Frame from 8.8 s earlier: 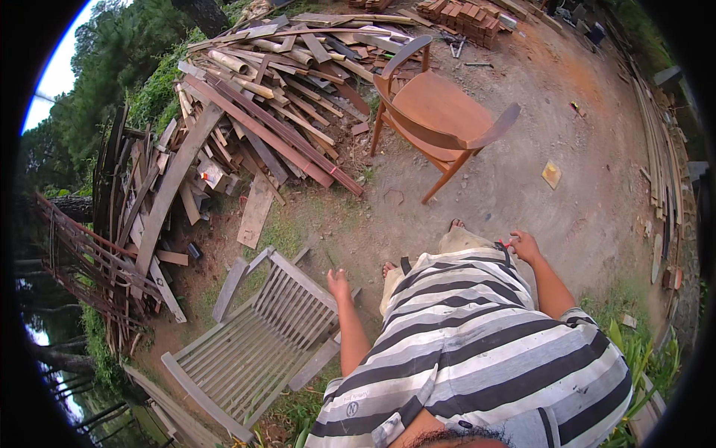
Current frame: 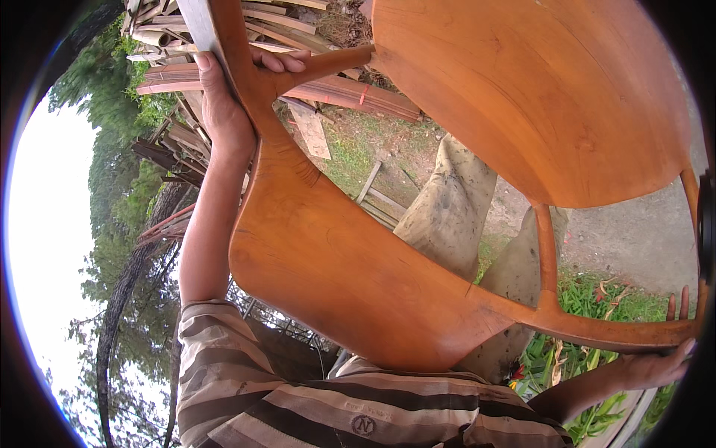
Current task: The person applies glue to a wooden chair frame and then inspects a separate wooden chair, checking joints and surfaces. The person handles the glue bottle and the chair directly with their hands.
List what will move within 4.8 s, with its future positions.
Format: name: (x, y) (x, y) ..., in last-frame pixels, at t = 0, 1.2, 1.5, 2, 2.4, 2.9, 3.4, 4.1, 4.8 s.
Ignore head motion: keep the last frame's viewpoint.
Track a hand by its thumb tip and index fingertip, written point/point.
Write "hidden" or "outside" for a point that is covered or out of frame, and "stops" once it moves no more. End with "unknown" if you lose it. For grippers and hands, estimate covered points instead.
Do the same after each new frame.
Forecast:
orange-brown wooden armchair: (492, 146) (545, 180) (535, 160) (541, 174) (528, 176) (527, 169) (525, 173) (532, 159) (556, 125)
left hand: (188, 62)/(269, 62) (358, 62)/(376, 1) (503, 239)/(492, 215) (494, 338)/(498, 308) (510, 318)/(494, 310) (514, 312)/(495, 314) (516, 312)/(495, 313) (520, 309)/(496, 301) (563, 167)/(529, 139)

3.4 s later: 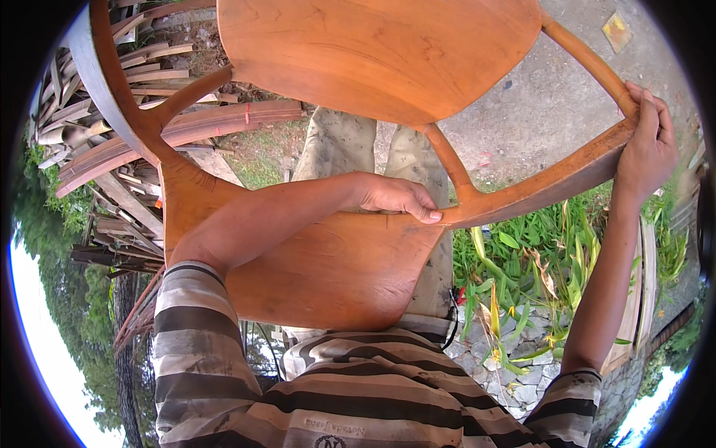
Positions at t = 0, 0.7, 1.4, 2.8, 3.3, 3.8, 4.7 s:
orange-brown wooden armchair: (367, 92) (367, 78) (372, 41) (369, 24) (344, 17) (326, 19) (326, 22)
left hand: (443, 220)/(427, 232) (444, 214)/(426, 225) (416, 77)/(381, 74) (330, 4)/(337, 34) outside/(340, 40) (345, 6)/(349, 51) outside/(361, 42)
right hand: (646, 93)/(633, 85) (647, 95)/(633, 91) (662, 120)/(639, 106) (530, 28)/(517, 15) outside outside outside

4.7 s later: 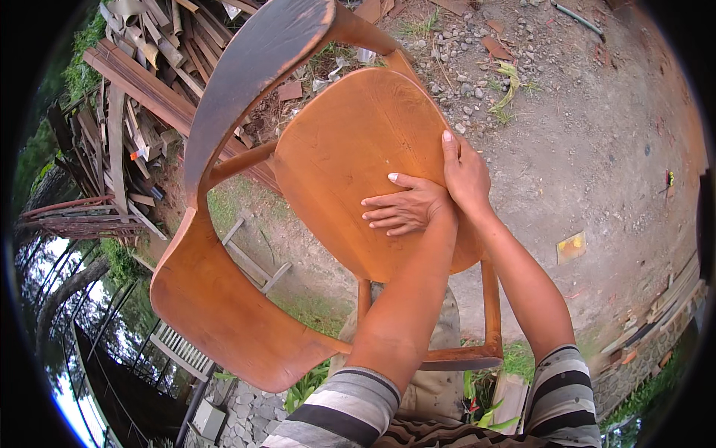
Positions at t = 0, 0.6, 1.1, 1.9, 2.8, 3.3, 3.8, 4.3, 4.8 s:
orange-brown wooden armchair: (352, 185) (344, 192) (352, 193) (357, 201) (363, 205) (359, 208) (351, 204) (345, 199) (358, 200)
left hand: (390, 177)/(363, 207) (435, 193)/(402, 168) (351, 102)/(318, 78) (452, 224)/(423, 199) (340, 202)/(305, 204) (297, 209)/(322, 213) (296, 156)/(272, 155) (377, 118)/(335, 101) (362, 95)/(346, 86)
right hand: (448, 135)/(450, 144) (428, 95)/(443, 118) (430, 96)/(444, 118) (437, 93)/(450, 112) (433, 91)/(452, 98) (432, 92)/(452, 103) (434, 93)/(451, 101) (435, 91)/(449, 102) (437, 93)/(451, 107)

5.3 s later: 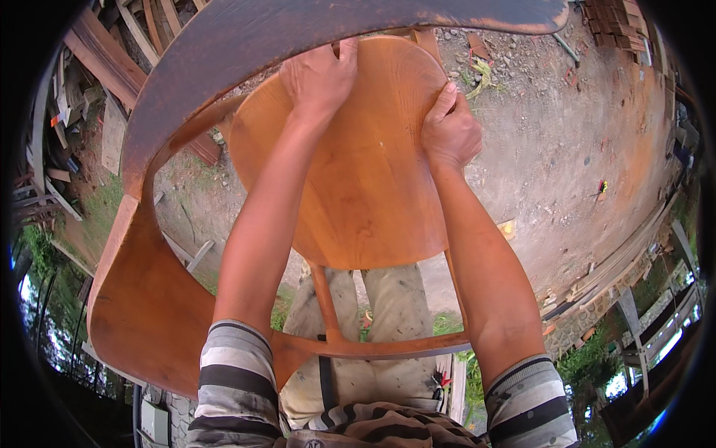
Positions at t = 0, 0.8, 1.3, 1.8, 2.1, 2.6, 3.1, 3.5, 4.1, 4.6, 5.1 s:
orange-brown wooden armchair: (330, 168) (311, 157) (311, 157) (312, 166) (316, 173) (331, 181) (308, 193) (308, 191) (309, 184) (310, 185) (302, 190)
left hand: (359, 28)/(345, 27) (479, 7)/(493, 2) (507, 14)/(495, 1) (559, 4)/outside (534, 20)/outside (215, 141)/(188, 148) (190, 121)/(183, 117) (193, 117)/(174, 119) (192, 114)/(181, 113) (192, 113)/(185, 106) (177, 147)/(185, 120)
right hand: (449, 84)/(446, 104) (454, 81)/(452, 95) (459, 80)/(459, 92) (451, 90)/(456, 101) (450, 99)/(464, 105) (454, 80)/(457, 86) (452, 79)/(459, 85) (454, 79)/(461, 85) stops

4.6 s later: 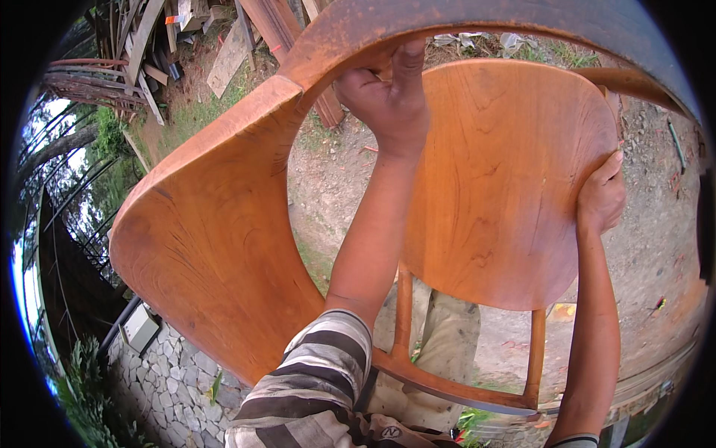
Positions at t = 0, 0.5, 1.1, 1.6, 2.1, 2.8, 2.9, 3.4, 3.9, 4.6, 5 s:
orange-brown wooden armchair: (470, 190) (458, 191) (451, 194) (456, 195) (460, 195) (457, 195) (459, 189) (464, 183) (449, 177) (443, 332) (473, 305)
left hand: (415, 39)/(393, 33) (383, 63)/(388, 45) (380, 62)/(399, 40) (405, 61)/(397, 29) (413, 64)/(404, 34) (411, 68)/(398, 33) (412, 61)/(394, 29) (428, 108)/(387, 81) (477, 211)/(468, 168) (248, 322)/(245, 300) (237, 338)/(220, 312)
right hand: (616, 150)/(611, 157) (617, 150)/(615, 158) (621, 151)/(618, 165) (621, 151)/(619, 166) (622, 151)/(619, 170) (623, 152)/(619, 167) (623, 151)/(618, 165) (615, 149)/(606, 156) (530, 208)/(563, 185) (363, 329)/(393, 335) (360, 315)/(385, 319)

